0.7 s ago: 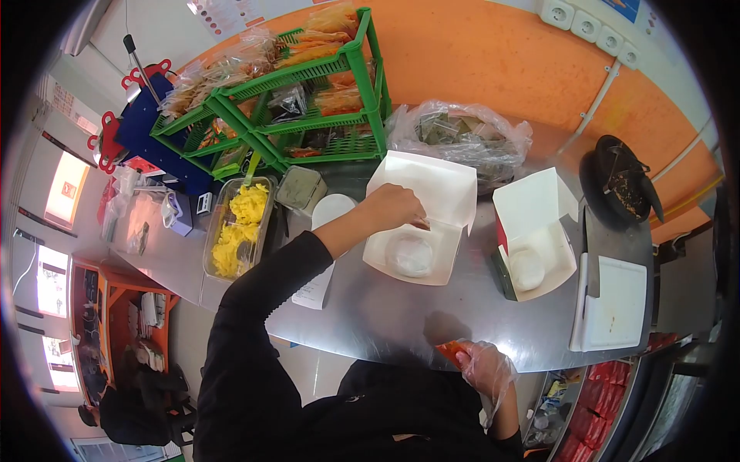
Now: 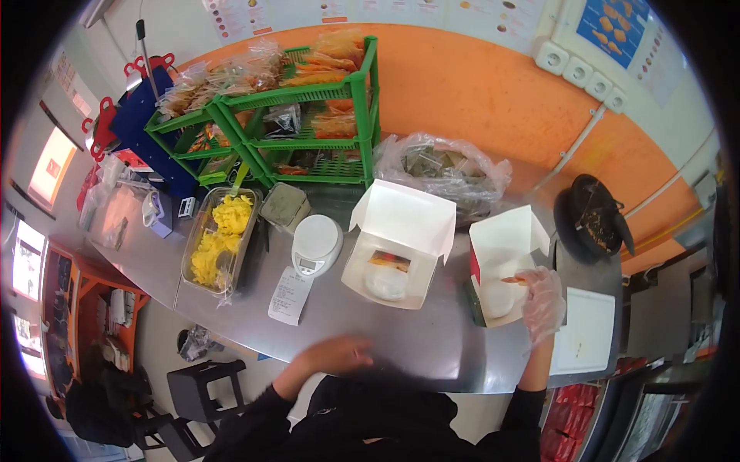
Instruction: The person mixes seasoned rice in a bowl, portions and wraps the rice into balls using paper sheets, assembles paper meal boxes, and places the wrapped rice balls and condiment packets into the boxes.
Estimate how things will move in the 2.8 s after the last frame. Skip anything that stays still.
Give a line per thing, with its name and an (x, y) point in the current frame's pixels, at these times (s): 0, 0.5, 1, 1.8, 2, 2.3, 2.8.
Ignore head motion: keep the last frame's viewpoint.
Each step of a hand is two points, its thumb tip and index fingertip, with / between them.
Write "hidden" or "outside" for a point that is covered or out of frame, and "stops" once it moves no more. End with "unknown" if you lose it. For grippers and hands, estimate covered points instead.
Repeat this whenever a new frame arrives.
orange sauce packet: (516, 280) (490, 282) stops
dark green packet in clear plastic: hidden hidden hidden hidden hidden (415, 164) (408, 353)
left hand: (368, 362)/(372, 344) (341, 382)/(338, 367) (318, 370)/(316, 355) (323, 354)/(319, 337) (318, 353)/(316, 338) (321, 325)/(319, 294) (404, 337)/(420, 338)
right hand: (533, 286)/(521, 275) (486, 233)/(477, 223) (414, 158)/(420, 140) (417, 148)/(424, 150) (420, 140)/(429, 143) (432, 147)/(443, 143) (427, 335)/(429, 325)

